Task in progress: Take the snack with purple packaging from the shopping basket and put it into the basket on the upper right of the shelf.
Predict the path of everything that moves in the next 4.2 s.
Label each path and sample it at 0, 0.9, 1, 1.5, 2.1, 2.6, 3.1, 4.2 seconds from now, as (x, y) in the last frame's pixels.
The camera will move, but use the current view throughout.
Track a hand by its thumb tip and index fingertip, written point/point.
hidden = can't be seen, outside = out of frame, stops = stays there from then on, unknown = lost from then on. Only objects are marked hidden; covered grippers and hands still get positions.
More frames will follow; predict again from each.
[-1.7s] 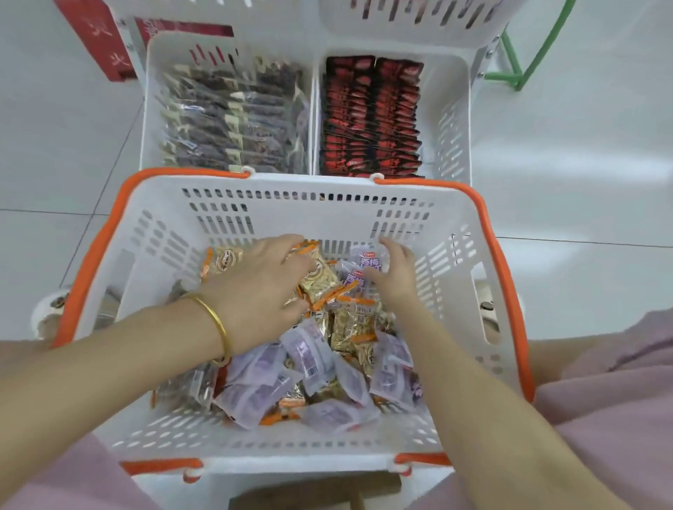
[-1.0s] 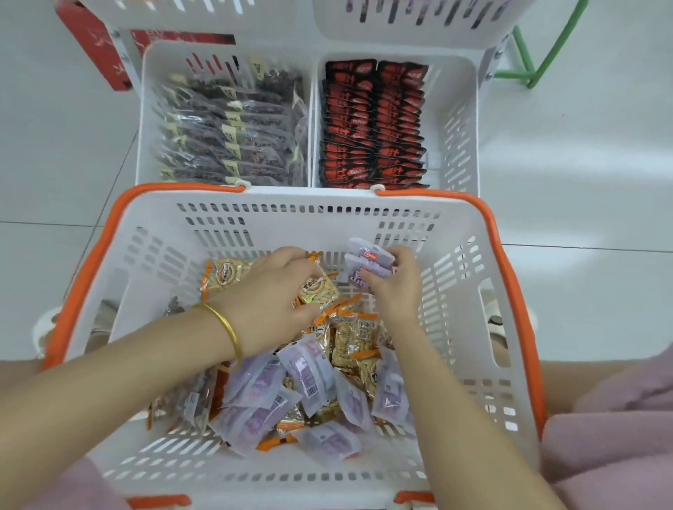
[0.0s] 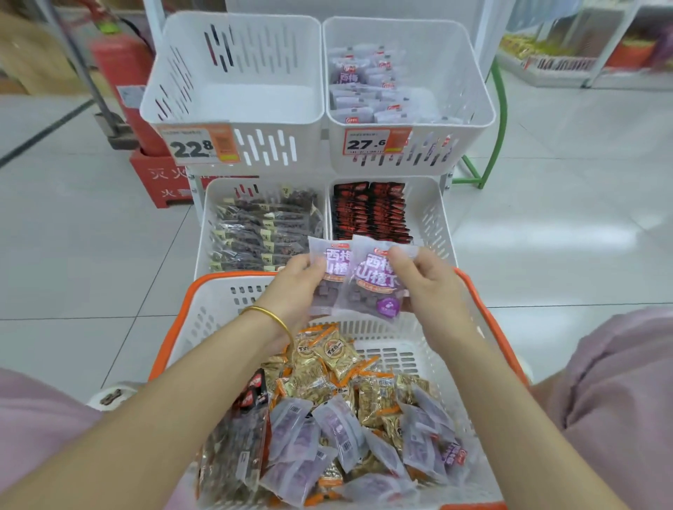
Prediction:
bunch of purple snack packets: (360, 277) (463, 69) (472, 56) (428, 113) hidden hidden hidden hidden
bunch of purple snack packets: (420, 442) (420, 442) (420, 442) (420, 442) (420, 442) (420, 432) (418, 365) (380, 210)
left hand: (331, 250)/(333, 261) (434, 121)/(404, 57) (422, 109)/(404, 67) (408, 113)/(403, 94) (376, 334)/(361, 312) (371, 366)/(375, 336) (404, 368)/(394, 316) (359, 203)/(362, 210)
right hand: (391, 246)/(387, 266) (462, 91)/(472, 42) (471, 75)/(481, 24) (441, 113)/(432, 117) (434, 321)/(410, 305) (409, 436)/(406, 394) (413, 356)/(401, 338) (386, 197)/(392, 196)

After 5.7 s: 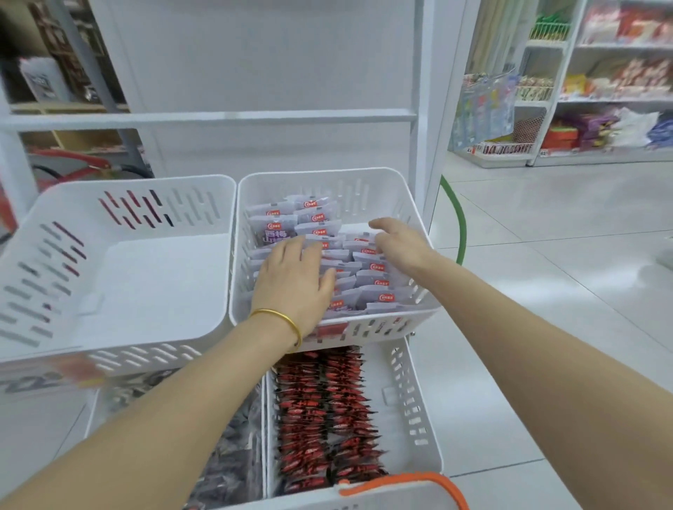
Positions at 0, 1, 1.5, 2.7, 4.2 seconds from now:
left hand: (329, 263)/(320, 236) outside outside outside outside
right hand: (379, 237)/(370, 224) outside outside outside outside

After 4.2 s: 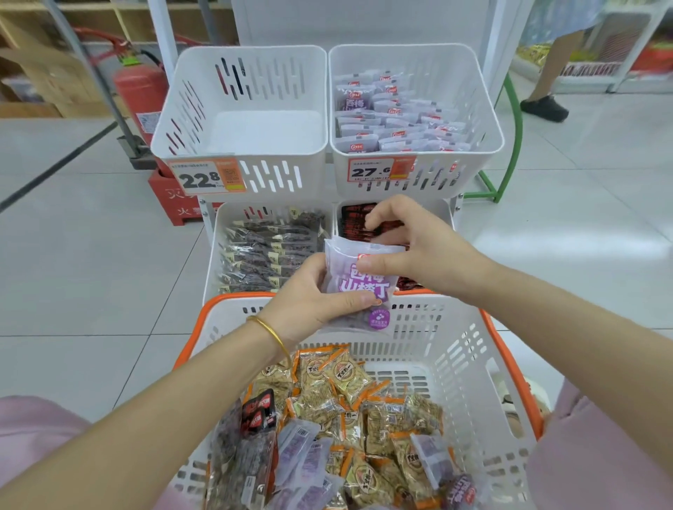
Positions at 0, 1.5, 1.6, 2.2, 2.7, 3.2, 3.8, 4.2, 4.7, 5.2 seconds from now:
purple snack packet: (433, 460) (433, 460) (433, 460) (428, 455) (400, 423) (379, 407) (376, 376) (383, 381) (396, 222) (468, 28)
purple snack packet: (463, 491) (463, 491) (463, 491) (463, 491) (463, 491) (462, 502) (419, 438) (409, 408) (422, 232) (478, 39)
left hand: (375, 302)/(355, 265) (400, 204)/(398, 186) (386, 291)/(384, 274) (378, 411)/(379, 392) (405, 428)/(390, 381) (387, 413)/(376, 400) (377, 376)/(367, 371) (424, 410)/(391, 371) (417, 223)/(399, 212) (435, 85)/(412, 56)
right hand: (354, 261)/(362, 226) (470, 154)/(449, 128) (450, 252)/(432, 232) (423, 447)/(423, 437) (410, 405)/(406, 382) (461, 468)/(452, 454) (424, 424)/(405, 384) (401, 382)/(397, 333) (428, 258)/(396, 207) (475, 58)/(484, 3)

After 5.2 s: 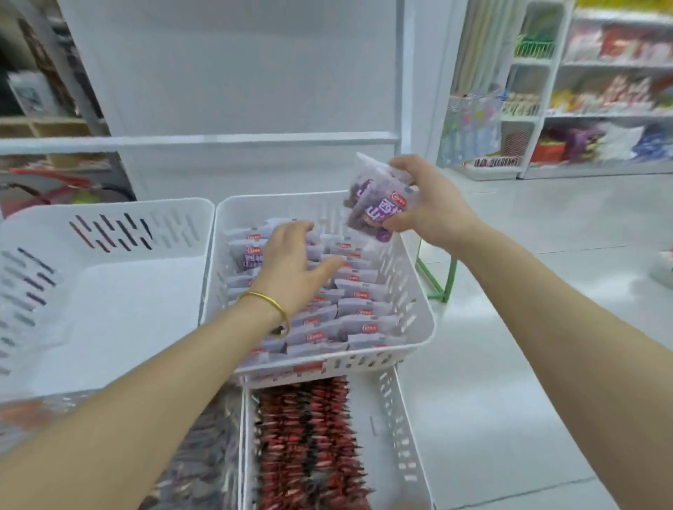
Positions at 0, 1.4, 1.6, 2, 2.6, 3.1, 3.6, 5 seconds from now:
purple snack packet: (383, 207) (404, 302) (406, 306) (402, 309) (395, 312) hidden hidden hidden
left hand: (341, 254)/(312, 217) (371, 328)/(375, 291) (364, 323)/(372, 291) (370, 323)/(372, 306) (380, 330)/(374, 304) (337, 354)/(332, 322) outside outside
right hand: (384, 224)/(384, 167) (406, 299)/(410, 278) (429, 310)/(426, 293) (415, 311)/(410, 296) (397, 317)/(397, 304) (391, 349)/(375, 325) outside outside

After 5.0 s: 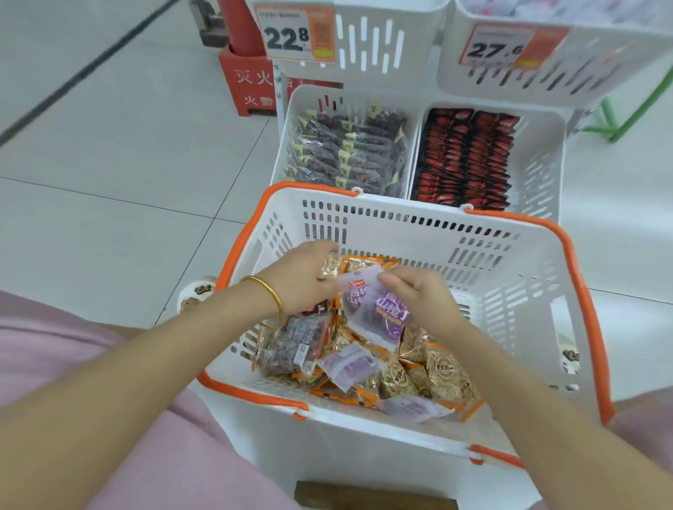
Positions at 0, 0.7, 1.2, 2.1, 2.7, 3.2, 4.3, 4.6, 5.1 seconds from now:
purple snack packet: (383, 313) (458, 191) (488, 128) outside outside outside outside hidden hidden
purple snack packet: (357, 290) (394, 187) (433, 130) outside outside outside outside hidden hidden
purple snack packet: (350, 366) (350, 366) (350, 366) (350, 366) (350, 366) (350, 366) (350, 366) (350, 366) (338, 373)
left hand: (346, 277)/(340, 238) (403, 156)/(412, 174) (487, 137)/(461, 134) outside outside outside (575, 51)/(560, 19) (361, 292)/(366, 270) (331, 304)/(335, 288)
right hand: (382, 273)/(381, 296) (465, 144)/(486, 157) (493, 120)/(513, 109) outside outside outside (645, 2)/(624, 1) (412, 296)/(402, 286) (335, 395)/(334, 346)

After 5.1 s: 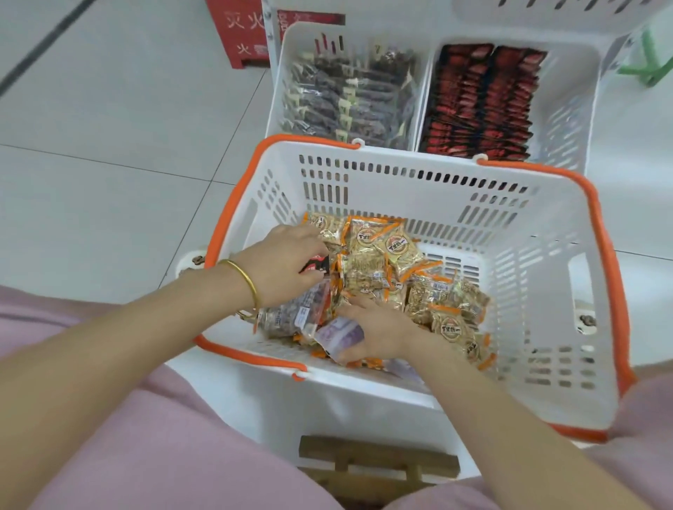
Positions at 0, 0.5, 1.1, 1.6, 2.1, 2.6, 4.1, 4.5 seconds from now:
purple snack packet: (340, 335) (362, 329) (378, 247) (373, 237) (379, 255) (383, 243) (519, 47) outside
purple snack packet: (403, 369) (403, 369) (403, 369) (403, 369) (436, 349) (435, 283) (588, 15) outside
left hand: (328, 263)/(333, 247) (344, 266)/(352, 248) (387, 234)/(363, 231) (381, 233)/(387, 228) (389, 252)/(390, 244) (391, 230)/(388, 238) (537, 87)/outside outside
right hand: (336, 357)/(335, 309) (363, 341)/(359, 309) (407, 225)/(362, 261) (429, 299)/(448, 323) (419, 338)/(429, 343) (427, 259)/(436, 205) (551, 42)/outside outside

